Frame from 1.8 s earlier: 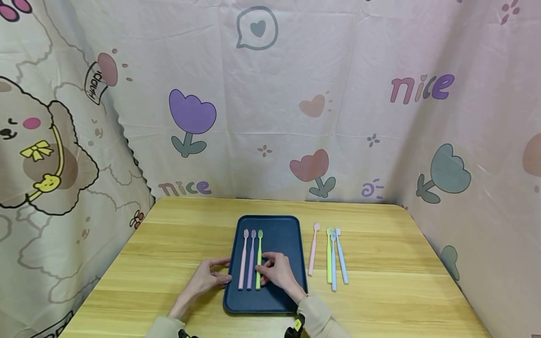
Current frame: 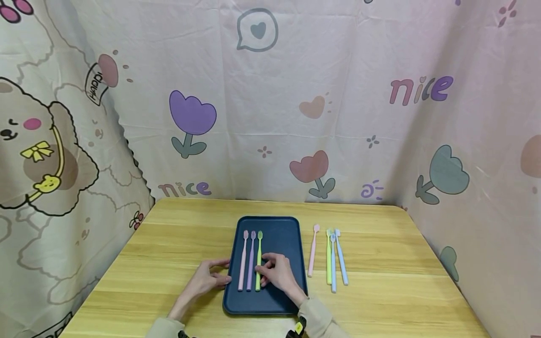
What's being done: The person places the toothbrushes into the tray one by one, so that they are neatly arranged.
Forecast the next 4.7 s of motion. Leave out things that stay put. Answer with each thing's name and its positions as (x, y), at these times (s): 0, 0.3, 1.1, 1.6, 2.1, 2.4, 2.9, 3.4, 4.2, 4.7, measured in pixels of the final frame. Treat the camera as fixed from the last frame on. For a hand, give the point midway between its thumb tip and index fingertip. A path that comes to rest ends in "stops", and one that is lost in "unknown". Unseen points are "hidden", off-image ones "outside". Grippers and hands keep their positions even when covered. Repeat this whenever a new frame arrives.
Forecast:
right hand: (252, 263) (254, 263) (297, 254) (333, 255) (339, 259) (339, 261) stops

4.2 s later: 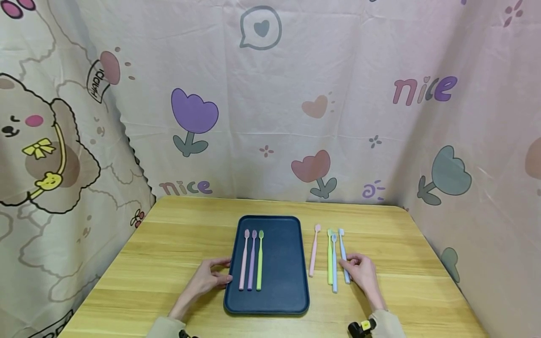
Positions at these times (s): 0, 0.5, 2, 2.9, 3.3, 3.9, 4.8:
light blue toothbrush: (344, 256) (345, 256) (340, 249) (308, 255) (294, 255) (281, 257) (272, 260)
right hand: (340, 263) (341, 264) (334, 255) (301, 265) (287, 265) (272, 266) (263, 270)

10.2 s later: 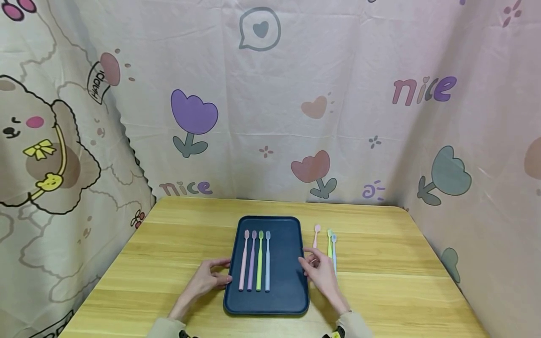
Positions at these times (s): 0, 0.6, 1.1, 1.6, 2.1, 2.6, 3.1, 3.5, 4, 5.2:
light blue toothbrush: (335, 262) (335, 262) (335, 263) (338, 261) (338, 260) (340, 257) (340, 257) (341, 257) (342, 256) (319, 255)
right hand: (295, 257) (330, 258) (332, 262) (335, 261) (335, 263) (334, 263) (335, 263) (337, 264) (337, 263) (312, 262)

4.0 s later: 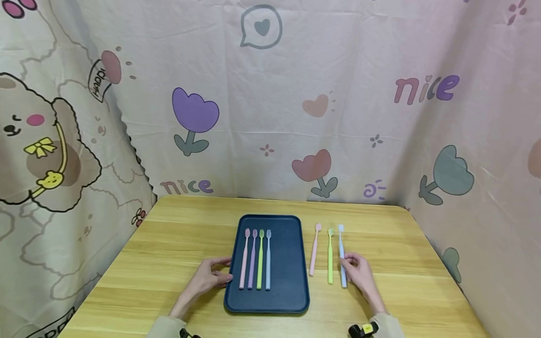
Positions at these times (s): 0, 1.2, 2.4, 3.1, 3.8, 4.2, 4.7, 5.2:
light blue toothbrush: (342, 255) (320, 254) (287, 257) (280, 260) stops
right hand: (337, 262) (313, 261) (279, 266) (272, 269) stops

